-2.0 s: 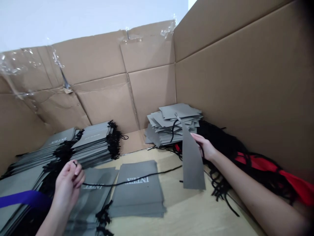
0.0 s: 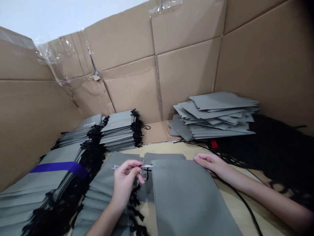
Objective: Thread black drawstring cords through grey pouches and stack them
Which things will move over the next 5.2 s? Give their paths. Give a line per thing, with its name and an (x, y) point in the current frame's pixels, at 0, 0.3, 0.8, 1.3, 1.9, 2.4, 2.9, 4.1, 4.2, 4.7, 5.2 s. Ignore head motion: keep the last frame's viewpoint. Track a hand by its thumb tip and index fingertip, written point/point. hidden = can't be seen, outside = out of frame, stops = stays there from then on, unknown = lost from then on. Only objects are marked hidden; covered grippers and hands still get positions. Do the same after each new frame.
grey drawstring pouch: (189, 198) (192, 200) (193, 200) (189, 200) (191, 206) (202, 212) (179, 200) (169, 204) (168, 204) (165, 207) (163, 209)
black drawstring cord: (243, 200) (244, 200) (245, 198) (242, 201) (234, 197) (243, 197) (221, 189) (236, 214) (238, 216) (226, 199) (239, 217)
white-tipped threading needle: (148, 167) (152, 169) (150, 171) (170, 167) (200, 163) (206, 160) (210, 151) (236, 160) stops
left hand: (140, 165)/(141, 164) (143, 171)/(147, 169) (126, 154)/(126, 157) (153, 176)/(154, 164) (156, 183)/(151, 190) (158, 181)/(150, 191) (146, 173)/(140, 183) (139, 171)/(137, 179) (140, 171)/(138, 180) (139, 172)/(134, 181) (138, 171)/(135, 179)
right hand: (193, 157)/(202, 167) (193, 160)/(202, 169) (194, 157)/(200, 165) (191, 161)/(194, 168) (203, 159)/(195, 162) (209, 155)/(216, 163) (230, 143)/(233, 151) (175, 170)/(170, 163) (175, 169)/(172, 164) (183, 168)/(185, 171) (185, 170)/(185, 173)

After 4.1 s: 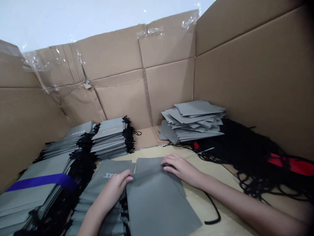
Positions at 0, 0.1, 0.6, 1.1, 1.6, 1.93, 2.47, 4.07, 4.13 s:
grey drawstring pouch: (159, 203) (159, 203) (156, 207) (154, 209) (158, 209) (156, 209) (154, 212) (152, 206) (152, 205)
black drawstring cord: (212, 202) (214, 203) (205, 191) (214, 204) (217, 208) (217, 208) (206, 196) (180, 182) (180, 182)
white-tipped threading needle: (200, 153) (200, 153) (200, 153) (200, 153) (200, 153) (200, 153) (200, 153) (185, 155) (185, 155)
left hand: (131, 175)/(129, 184) (132, 175)/(130, 184) (131, 176)/(126, 187) (130, 176)/(127, 184) (131, 177)/(128, 185) (131, 177)/(128, 186) (131, 177)/(128, 186) (144, 172)/(147, 173) (144, 173)/(146, 175)
right hand: (164, 170)/(160, 165) (164, 170)/(161, 166) (171, 169)/(173, 172) (172, 170)/(172, 172) (176, 168)/(175, 170) (177, 171)/(173, 170) (174, 170)/(179, 177) (183, 163)/(178, 168) (183, 163)/(178, 167)

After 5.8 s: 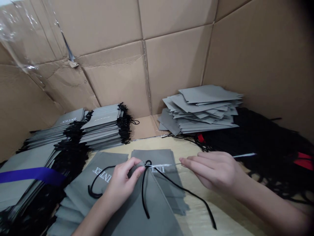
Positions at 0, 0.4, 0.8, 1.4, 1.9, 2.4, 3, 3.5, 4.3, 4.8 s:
grey drawstring pouch: (142, 210) (139, 211) (136, 214) (144, 225) (147, 225) (149, 227) (151, 226) (150, 228) (151, 227) (157, 229)
black drawstring cord: (177, 186) (175, 185) (175, 188) (147, 198) (150, 196) (160, 192) (165, 198) (162, 200) stops
white-tipped threading needle: (196, 162) (193, 162) (204, 165) (207, 183) (207, 181) (209, 174) (203, 174) (207, 176) (209, 178) (213, 188)
left hand: (142, 166)/(141, 170) (142, 164)/(140, 173) (143, 164)/(139, 176) (153, 176)/(151, 188) (151, 176)/(150, 187) (155, 181)/(152, 183) (152, 179)/(154, 179) (150, 179)/(151, 186) (150, 178)/(151, 184) (153, 180)/(155, 177)
right hand: (190, 162)/(184, 163) (185, 162)/(180, 167) (195, 166)/(181, 166) (169, 187)/(168, 188) (171, 182)/(176, 187) (174, 176)/(168, 172) (172, 182)/(166, 176) (172, 183)/(166, 177) (173, 182)/(166, 176) (169, 185)/(168, 185)

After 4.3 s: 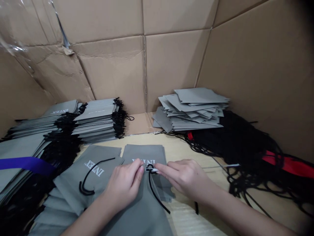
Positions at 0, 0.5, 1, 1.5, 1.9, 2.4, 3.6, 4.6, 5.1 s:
grey drawstring pouch: (140, 211) (146, 212) (145, 210) (146, 213) (142, 216) (140, 225) (136, 210) (134, 215) (136, 215)
black drawstring cord: (152, 187) (151, 188) (153, 186) (152, 187) (157, 191) (156, 195) (156, 175) (155, 181) (157, 177)
white-tipped threading needle: (194, 168) (196, 176) (196, 174) (196, 176) (194, 182) (197, 181) (180, 172) (179, 176) (188, 179)
left hand: (142, 168)/(142, 175) (145, 171)/(146, 168) (144, 169)/(139, 171) (142, 170)/(143, 179) (142, 170)/(146, 176) (144, 174)/(147, 177) (143, 169)/(142, 172) (143, 171)/(142, 172) (140, 170)/(141, 174)
right hand: (162, 172)/(156, 167) (159, 175)/(158, 175) (159, 173)/(156, 172) (157, 173)/(160, 175) (157, 176)/(162, 181) (155, 175)/(158, 180) (163, 170)/(160, 175) (159, 175)/(156, 180) (161, 170)/(162, 173)

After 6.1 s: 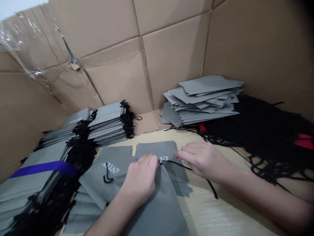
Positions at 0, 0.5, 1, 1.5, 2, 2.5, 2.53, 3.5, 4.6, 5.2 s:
grey drawstring pouch: (157, 206) (159, 212) (159, 216) (160, 210) (163, 204) (171, 202) (171, 202) (174, 187) (168, 187) (173, 183)
black drawstring cord: (186, 168) (187, 170) (175, 165) (167, 162) (171, 159) (177, 154) (178, 153) (187, 145) (126, 158) (130, 158)
white-tipped threading needle: (189, 156) (180, 153) (170, 161) (166, 162) (163, 162) (164, 159) (164, 158) hidden (131, 149) (136, 153)
left hand: (151, 164)/(153, 168) (157, 169)/(157, 171) (156, 170)/(159, 170) (159, 166)/(157, 169) (158, 166)/(153, 170) (156, 164)/(150, 167) (154, 162)/(148, 166) (140, 154)/(134, 159) (129, 146)/(130, 149) (121, 143)/(120, 159)
right hand: (183, 154)/(179, 161) (185, 147)/(181, 155) (178, 157)/(173, 163) (171, 161)/(175, 167) (169, 160)/(169, 161) (178, 158)/(181, 160) (178, 157)/(182, 159) (184, 145)/(187, 147) (179, 146)/(187, 148) (180, 142)/(188, 145)

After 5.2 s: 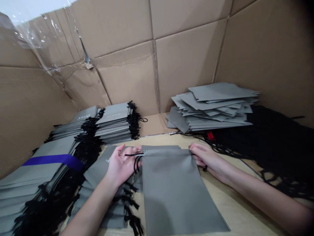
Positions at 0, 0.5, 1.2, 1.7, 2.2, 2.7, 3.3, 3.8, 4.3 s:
grey drawstring pouch: (178, 190) (177, 191) (164, 187) (167, 177) (168, 184) (168, 185) (184, 180) (185, 172) (185, 179)
black drawstring cord: (135, 159) (135, 154) (127, 150) (133, 143) (192, 156) (192, 156) (144, 153) (142, 145) (146, 153)
white-tipped threading needle: (141, 155) (139, 154) (135, 148) (142, 135) (138, 149) (138, 150) (147, 149) (150, 143) (148, 146)
left hand: (128, 143)/(127, 160) (129, 147)/(131, 141) (133, 146)/(129, 140) (116, 141)/(121, 136) (138, 150)/(141, 148) (141, 150)/(142, 155) (141, 152)/(144, 161) (132, 146)/(129, 153) (147, 159)/(146, 160)
right hand: (188, 149)/(195, 152) (188, 148)/(197, 152) (186, 152)/(195, 161) (188, 150)/(197, 157) (187, 148)/(197, 156) (187, 148)/(193, 154) (195, 140)/(200, 147) (196, 138)/(203, 146) (194, 141)/(198, 149)

